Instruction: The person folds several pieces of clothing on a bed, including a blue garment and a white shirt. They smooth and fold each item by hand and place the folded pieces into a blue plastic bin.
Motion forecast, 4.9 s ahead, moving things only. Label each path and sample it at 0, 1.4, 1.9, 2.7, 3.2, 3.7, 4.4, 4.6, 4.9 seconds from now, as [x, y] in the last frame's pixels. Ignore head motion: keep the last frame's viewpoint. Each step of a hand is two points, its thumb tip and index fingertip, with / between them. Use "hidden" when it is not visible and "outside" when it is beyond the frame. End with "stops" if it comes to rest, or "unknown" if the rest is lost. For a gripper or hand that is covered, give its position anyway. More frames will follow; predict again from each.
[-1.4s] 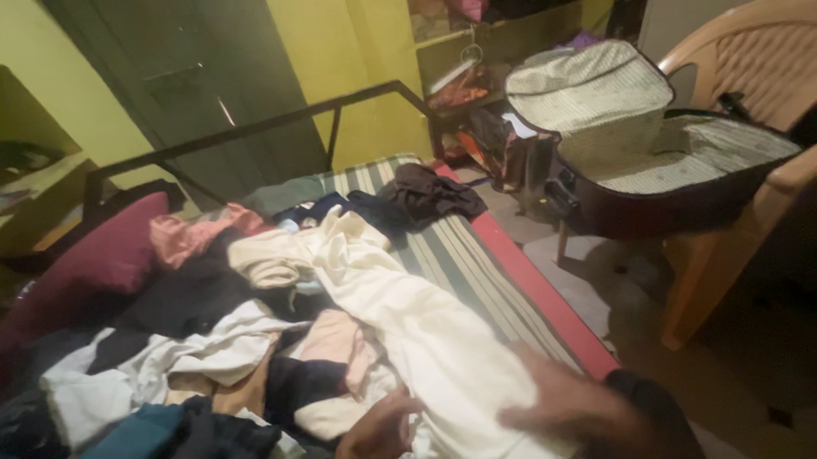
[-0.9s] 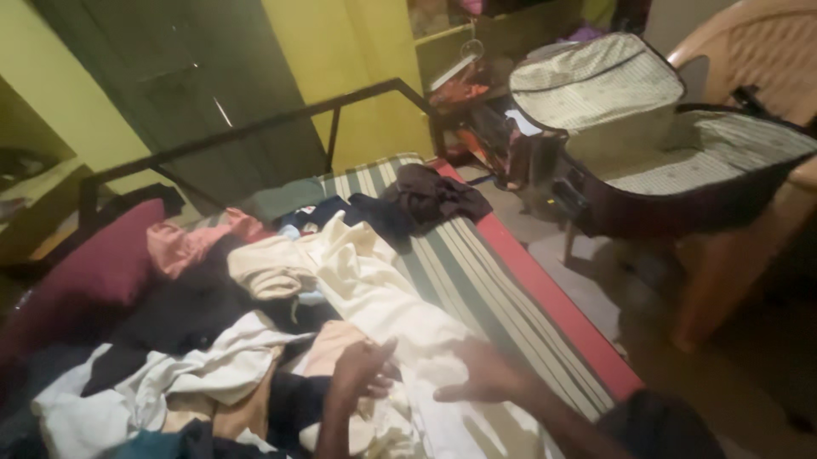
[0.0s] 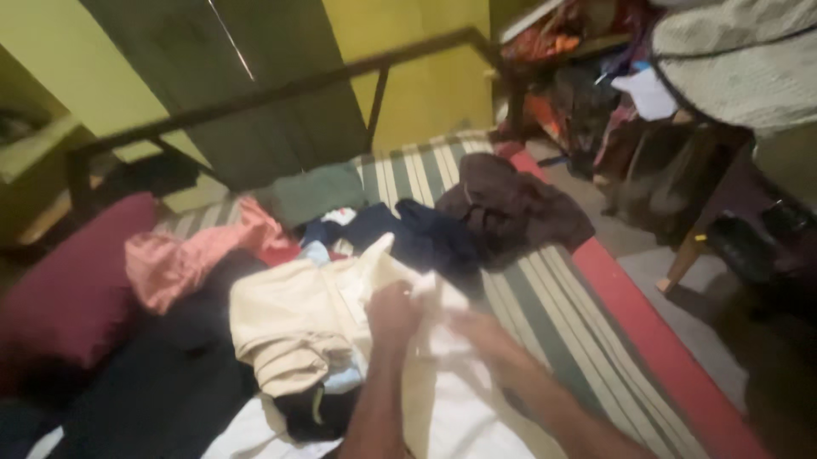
off-white trousers: [437, 363] [481, 449] outside outside outside outside outside outside outside
left hand: [421, 289]/[405, 285] outside outside outside outside outside outside outside outside
right hand: [456, 323]/[446, 317] outside outside outside outside outside outside outside outside

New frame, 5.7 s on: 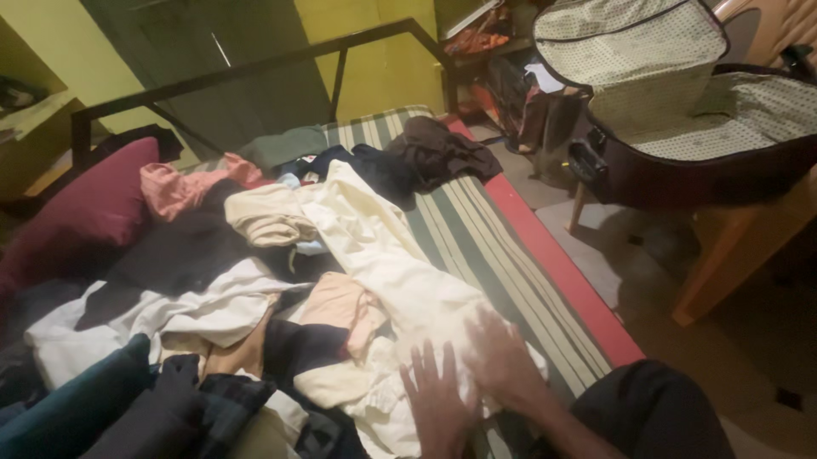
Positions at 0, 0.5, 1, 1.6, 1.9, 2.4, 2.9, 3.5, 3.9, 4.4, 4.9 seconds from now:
off-white trousers: [408, 287] [414, 286] [423, 304] [404, 270] [400, 269] [410, 272] [395, 264] [389, 266] [398, 270] [429, 304] [428, 308]
left hand: [471, 378]/[445, 343] [461, 375]/[409, 361] [440, 374]/[411, 375] [386, 251]/[359, 251] [356, 252]/[355, 257] [374, 256]/[373, 261] [342, 225]/[338, 219] [332, 215]/[304, 205] [427, 322]/[411, 295] [455, 381]/[450, 360] [476, 390]/[450, 346]
right hand: [470, 357]/[473, 319] [488, 355]/[495, 341] [496, 359]/[512, 306] [431, 300]/[437, 285] [431, 303]/[428, 289] [432, 313]/[438, 310] [417, 261]/[424, 246] [389, 234]/[398, 203] [453, 321]/[452, 306] [484, 361]/[477, 334] [481, 347]/[481, 336]

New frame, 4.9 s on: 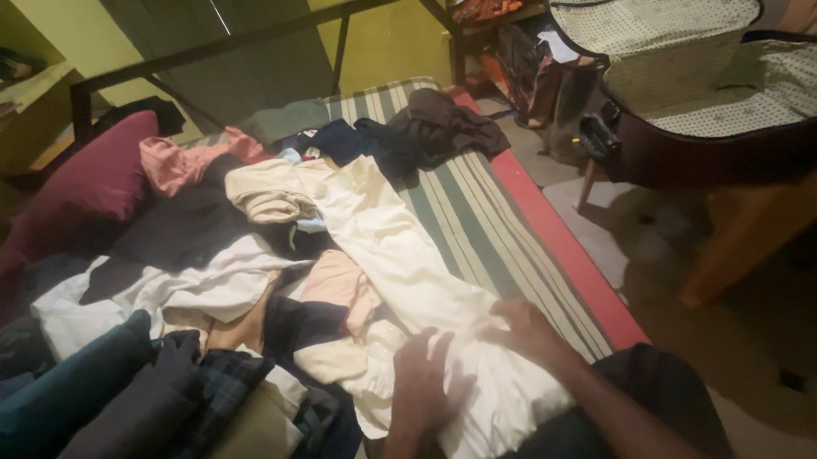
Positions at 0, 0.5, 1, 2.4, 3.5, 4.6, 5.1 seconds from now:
off-white trousers: [428, 293] [421, 294] [424, 288] [441, 307] [415, 290] [416, 285] [415, 283]
left hand: [474, 380]/[449, 334] [511, 437]/[495, 381] [469, 384]/[467, 356] [418, 365]/[427, 355] [401, 328]/[376, 327] [453, 343]/[434, 315] [475, 382]/[452, 324]
right hand: [482, 335]/[482, 323] [489, 353]/[492, 309] [521, 418]/[496, 347] [513, 292]/[507, 288] [488, 307]/[499, 279] [458, 337]/[456, 307] [469, 341]/[470, 303]

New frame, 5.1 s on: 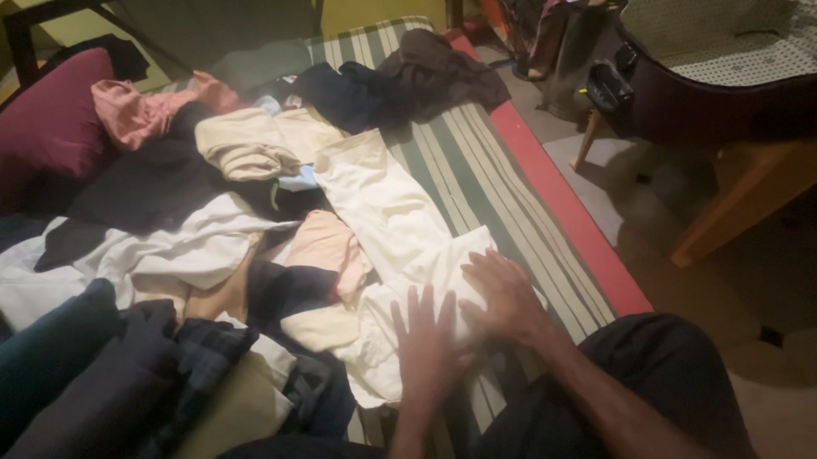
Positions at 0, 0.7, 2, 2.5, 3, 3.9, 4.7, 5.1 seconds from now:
off-white trousers: [408, 245] [412, 249] [418, 244] [409, 235] [406, 230] [411, 234] [417, 231] [429, 240]
left hand: [473, 348]/[448, 288] [463, 338]/[448, 300] [404, 281]/[390, 274] [424, 281]/[389, 254] [428, 285]/[405, 260] [443, 315]/[425, 267] [424, 291]/[429, 265] [456, 308]/[463, 278]
right hand: [466, 306]/[467, 266] [480, 325]/[461, 290] [466, 279]/[502, 218] [458, 267]/[481, 239] [444, 286]/[448, 248] [471, 317]/[448, 259] [475, 304]/[452, 263] [493, 296]/[465, 275]

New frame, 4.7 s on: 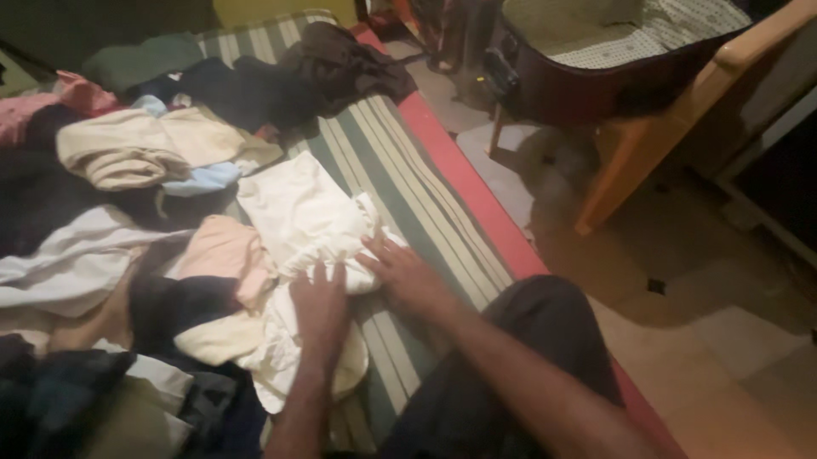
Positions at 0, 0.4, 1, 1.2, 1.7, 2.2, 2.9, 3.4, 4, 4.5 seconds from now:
off-white trousers: [319, 227] [331, 235] [368, 274] [365, 260] [359, 256] [352, 270] outside outside outside outside
left hand: [335, 287]/[337, 260] [363, 299]/[368, 267] [348, 307]/[333, 271] [321, 260]/[312, 258] [308, 236]/[287, 253] [338, 268]/[332, 265] outside outside outside outside
right hand: [386, 292]/[358, 254] [402, 282]/[371, 265] [397, 266]/[385, 241] [391, 235]/[414, 207] [385, 250]/[414, 232] [385, 252]/[390, 237] outside outside outside outside

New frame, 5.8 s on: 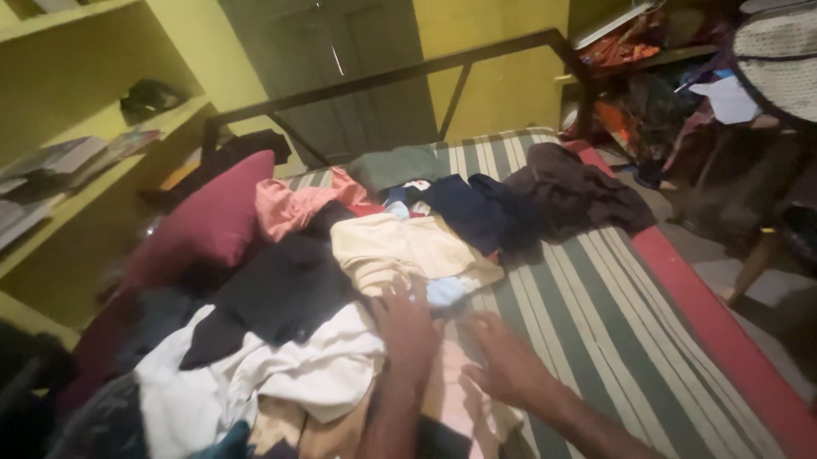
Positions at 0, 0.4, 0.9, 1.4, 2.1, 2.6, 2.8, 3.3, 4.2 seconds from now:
beige trousers: [402, 252] [403, 249] [640, 229] [718, 343] [644, 328] [774, 325] [813, 270] [636, 326] outside
left hand: [438, 318]/[418, 279] [379, 246]/[376, 250] [396, 154]/[408, 171] [597, 458]/[548, 430] [653, 361]/[639, 337] [669, 278]/[674, 263] [727, 183]/[727, 167] [501, 215]/[429, 166] [482, 408]/[473, 427]
right hand: [468, 370]/[460, 323] [497, 368]/[493, 341] [562, 355]/[549, 346] [743, 439]/outside [684, 403]/[734, 379] [723, 395]/[811, 362] [767, 394]/outside [688, 250]/[663, 249] outside

